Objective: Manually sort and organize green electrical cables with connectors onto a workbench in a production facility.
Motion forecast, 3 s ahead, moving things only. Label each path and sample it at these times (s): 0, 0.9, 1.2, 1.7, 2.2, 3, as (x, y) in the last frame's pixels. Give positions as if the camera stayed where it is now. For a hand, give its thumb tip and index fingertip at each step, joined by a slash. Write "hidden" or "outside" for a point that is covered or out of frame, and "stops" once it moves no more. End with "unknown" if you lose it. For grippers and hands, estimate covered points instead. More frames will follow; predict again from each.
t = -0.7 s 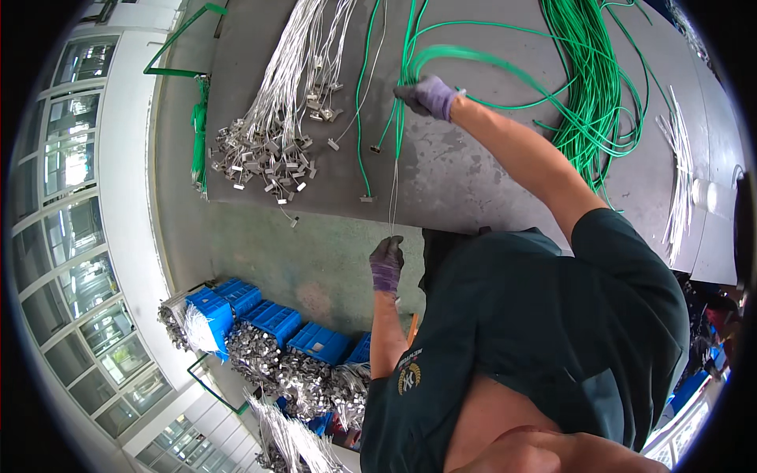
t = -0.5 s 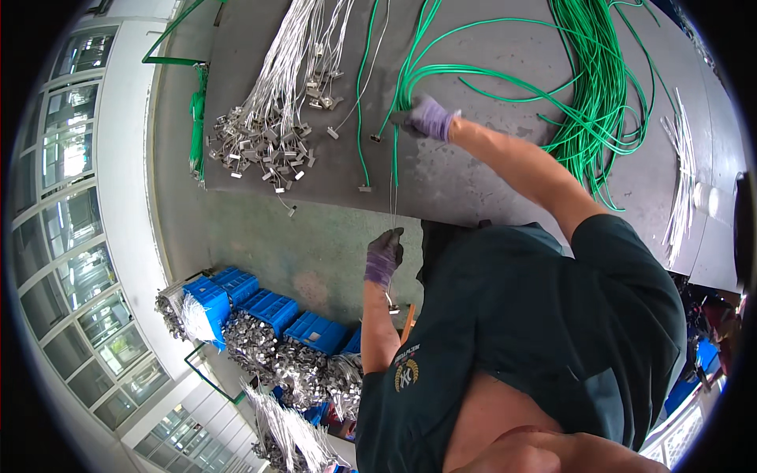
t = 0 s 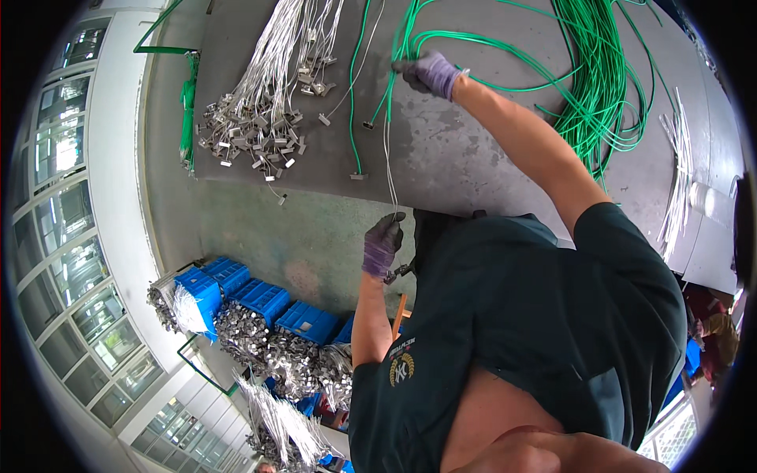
bunch of green-sleeved cables with white ends and connectors: (397, 61) (388, 106) (392, 59) (396, 78) (389, 98) (411, 68)
left hand: (398, 222)/(402, 214) (388, 202)/(399, 202) (395, 202)/(400, 205) (384, 204)/(397, 200) (384, 191)/(390, 197) (406, 141)/(406, 144)
right hand: (391, 65)/(401, 75) (380, 120)/(389, 129) (382, 55)/(385, 66) (384, 82)/(394, 94) (378, 109)/(393, 122) (399, 73)/(406, 84)

